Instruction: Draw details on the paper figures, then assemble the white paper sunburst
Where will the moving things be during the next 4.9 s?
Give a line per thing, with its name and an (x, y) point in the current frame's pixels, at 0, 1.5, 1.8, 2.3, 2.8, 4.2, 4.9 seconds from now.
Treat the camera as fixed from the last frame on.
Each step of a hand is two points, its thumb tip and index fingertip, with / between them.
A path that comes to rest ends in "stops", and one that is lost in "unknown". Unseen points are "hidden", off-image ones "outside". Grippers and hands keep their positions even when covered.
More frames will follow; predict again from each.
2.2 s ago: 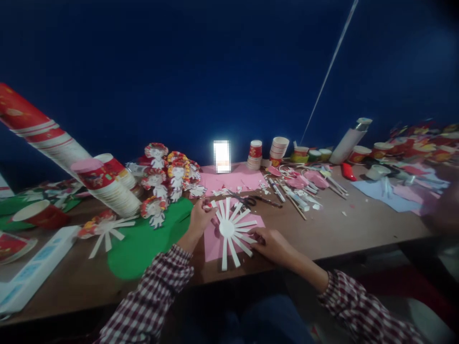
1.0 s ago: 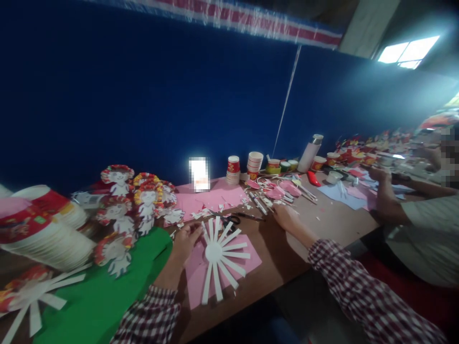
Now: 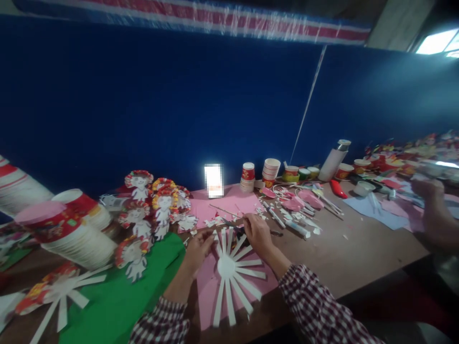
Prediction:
thin wooden stick: (234, 214) (232, 221) (230, 226) (230, 230) (227, 240) (228, 249) (227, 247)
left hand: (217, 235)/(213, 232) (212, 232)/(209, 230) (214, 232)/(211, 229) (218, 236)/(218, 234) (224, 243)/(223, 234) (226, 243)/(227, 242) (228, 244)/(227, 240)
right hand: (245, 220)/(242, 220) (239, 223)/(237, 222) (237, 224)/(233, 222) (233, 231)/(231, 232) (229, 242)/(226, 241) (233, 248)/(233, 253) (232, 246)/(231, 251)

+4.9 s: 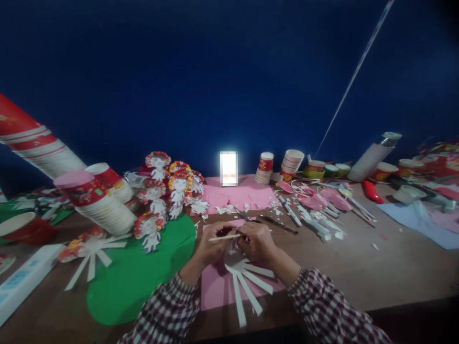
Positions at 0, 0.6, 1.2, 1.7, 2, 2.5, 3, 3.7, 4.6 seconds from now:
thin wooden stick: (237, 236) (250, 222) (254, 219) (258, 222) (260, 223) (267, 226) stops
left hand: (238, 233)/(237, 229) (231, 226)/(230, 224) (229, 226)/(227, 222) (230, 226)/(229, 218) stops
right hand: (241, 236)/(241, 240) (243, 220)/(242, 220) (249, 216)/(245, 214) (245, 222)/(241, 217) (247, 220)/(240, 211) (245, 223)/(240, 219) (245, 221)/(242, 221) (246, 225)/(241, 221) (243, 224)/(238, 221)

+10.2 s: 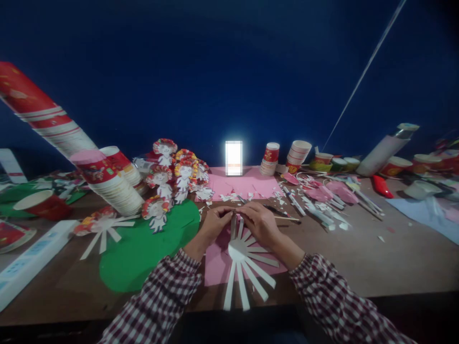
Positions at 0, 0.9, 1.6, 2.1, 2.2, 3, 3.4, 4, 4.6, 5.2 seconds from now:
right hand: (242, 215)/(235, 210) (242, 216)/(236, 213) (242, 216)/(237, 212) (241, 216)/(238, 214) (241, 215)/(239, 215) (240, 215)/(241, 218) (239, 216)/(241, 219) (239, 217)/(240, 216) stops

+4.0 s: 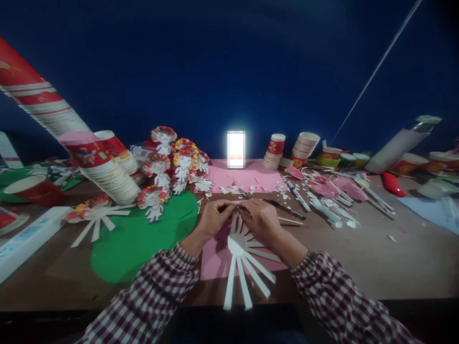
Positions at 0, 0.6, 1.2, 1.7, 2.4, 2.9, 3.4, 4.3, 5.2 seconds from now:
left hand: (236, 206)/(237, 205) (236, 208)/(238, 204) (236, 209)/(236, 200) (239, 210)/(240, 209) (237, 206)/(236, 213) (237, 207)/(237, 206) (238, 208)/(238, 204) (237, 204)/(234, 217) (237, 209)/(239, 209)

